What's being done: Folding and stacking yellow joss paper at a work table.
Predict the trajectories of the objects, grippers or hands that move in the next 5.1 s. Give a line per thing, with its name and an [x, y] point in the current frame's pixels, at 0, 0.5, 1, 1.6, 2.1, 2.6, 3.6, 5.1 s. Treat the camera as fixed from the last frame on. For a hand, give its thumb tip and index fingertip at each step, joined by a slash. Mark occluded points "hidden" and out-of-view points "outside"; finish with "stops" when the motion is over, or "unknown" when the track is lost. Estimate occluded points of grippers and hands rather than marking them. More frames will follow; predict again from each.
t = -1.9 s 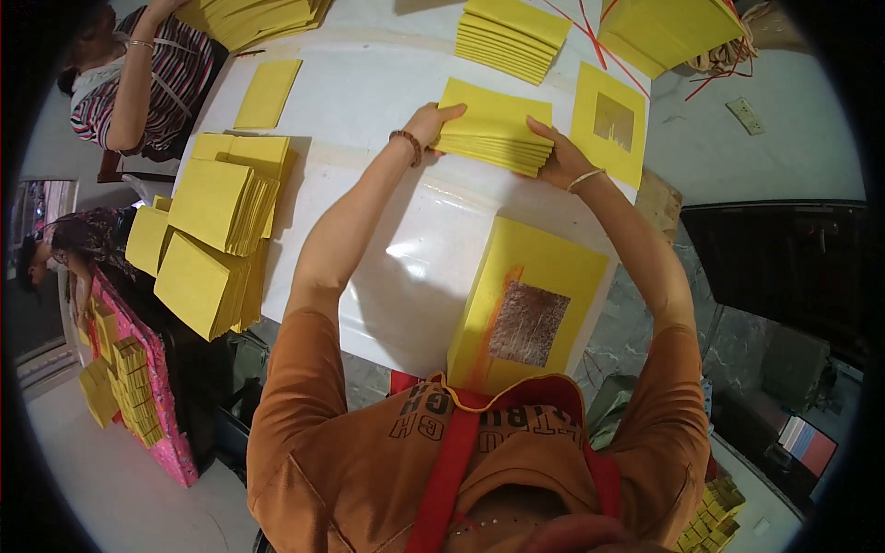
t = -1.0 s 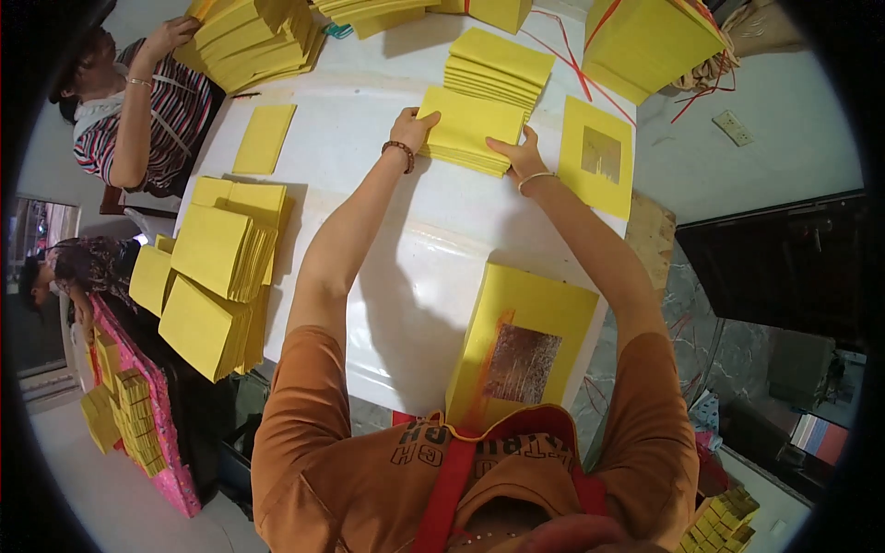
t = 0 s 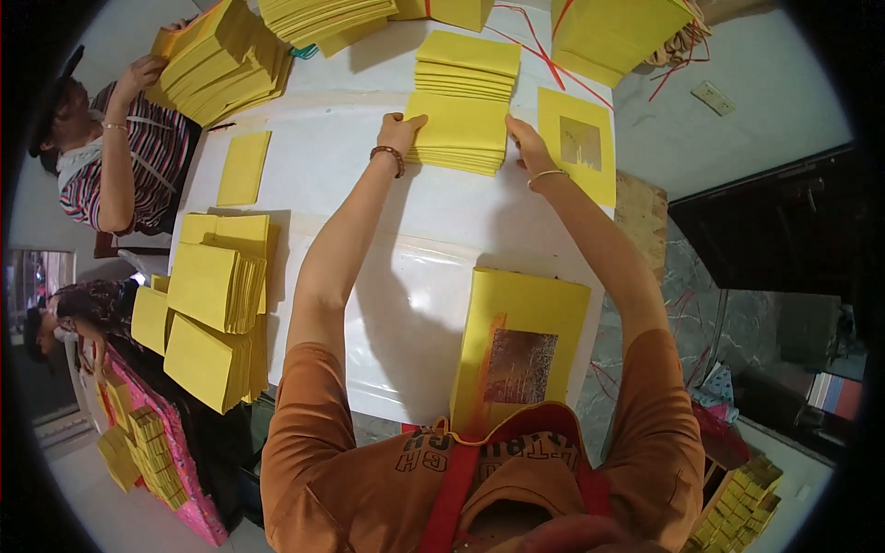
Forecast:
sheaf of yellow joss paper with foil: [523, 357] [523, 357] [523, 357] [523, 357] [525, 351] [523, 348] [525, 348] [529, 316]
left hand: [425, 118]/[403, 118] [368, 92]/[350, 100] [451, 307]/[469, 286] [448, 322]/[461, 298] [486, 422]/[496, 401] [480, 394]/[481, 386] [483, 388]/[483, 387] [475, 306]/[461, 323]
right hand: [502, 120]/[502, 124] [598, 168]/[610, 161] [613, 270]/[607, 251] [598, 338]/[589, 308] [556, 375]/[548, 369] [572, 369]/[549, 369] [546, 407]/[547, 368] [566, 322]/[584, 302]

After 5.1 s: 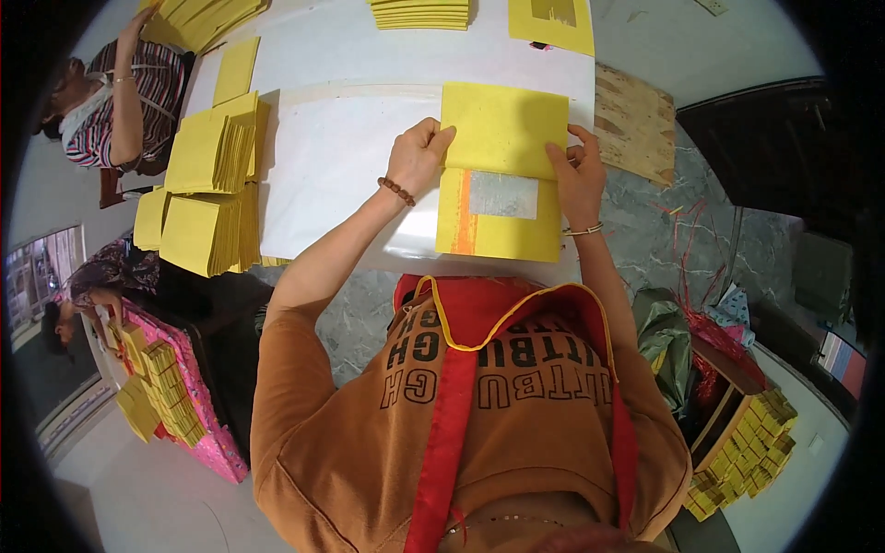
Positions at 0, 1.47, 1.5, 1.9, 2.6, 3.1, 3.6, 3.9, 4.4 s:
sheaf of yellow joss paper with foil: [505, 131] [503, 150] [502, 150] [503, 155] outside outside outside stops
sheaf of yellow joss paper with foil: [499, 217] [499, 217] [499, 217] [499, 217] [499, 217] [499, 217] [499, 217] [499, 217] [501, 167]
left hand: [450, 130]/[439, 151] [507, 209]/[523, 161] [506, 211]/[523, 165] [503, 201]/[525, 166] outside [402, 14]/outside [403, 22]/outside [434, 70]/[452, 39] [464, 239]/[473, 217]
right hand: [549, 147]/[566, 129] [540, 172]/[550, 160] [540, 173]/[551, 159] [547, 183]/[549, 162] [535, 202]/[545, 169] [536, 205]/[543, 175] [543, 201]/[552, 171] [533, 206]/[537, 185] [549, 176]/[537, 171]

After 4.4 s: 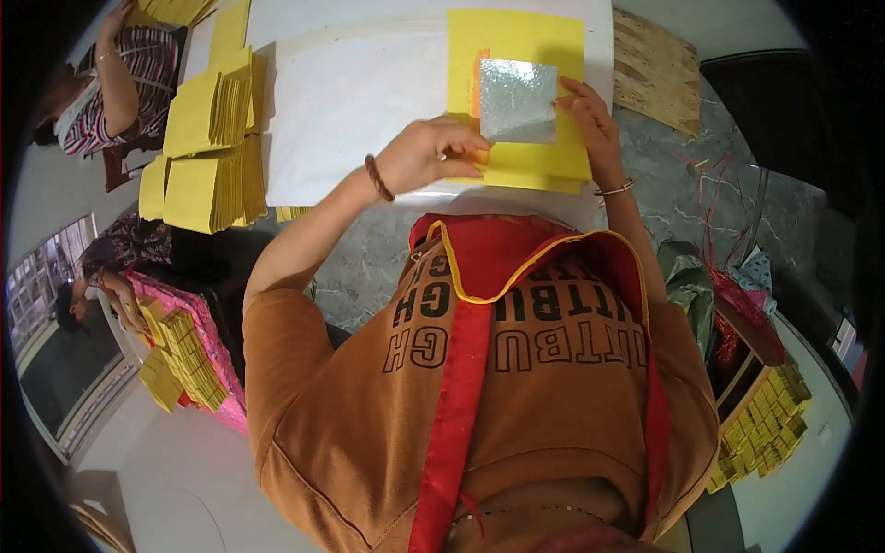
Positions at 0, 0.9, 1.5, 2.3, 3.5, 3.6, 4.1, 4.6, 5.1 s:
sheaf of yellow joss paper with foil: [516, 97] [516, 91] [515, 89] [524, 92] [517, 77] [517, 77] [517, 89] outside outside
left hand: [477, 174]/[487, 150] [471, 142]/[475, 143] [471, 143]/[476, 144] [468, 96]/[460, 102] [515, 162]/[531, 109] [516, 160]/[529, 109] [513, 122]/[534, 88] outside outside
right hand: [569, 108]/[556, 103] [600, 104]/[562, 100] [566, 145]/[556, 122] [570, 123]/[568, 108] [560, 110]/[574, 88] [555, 119]/[569, 94] [574, 123]/[572, 98] [589, 131]/[579, 123] [591, 129]/[582, 124]

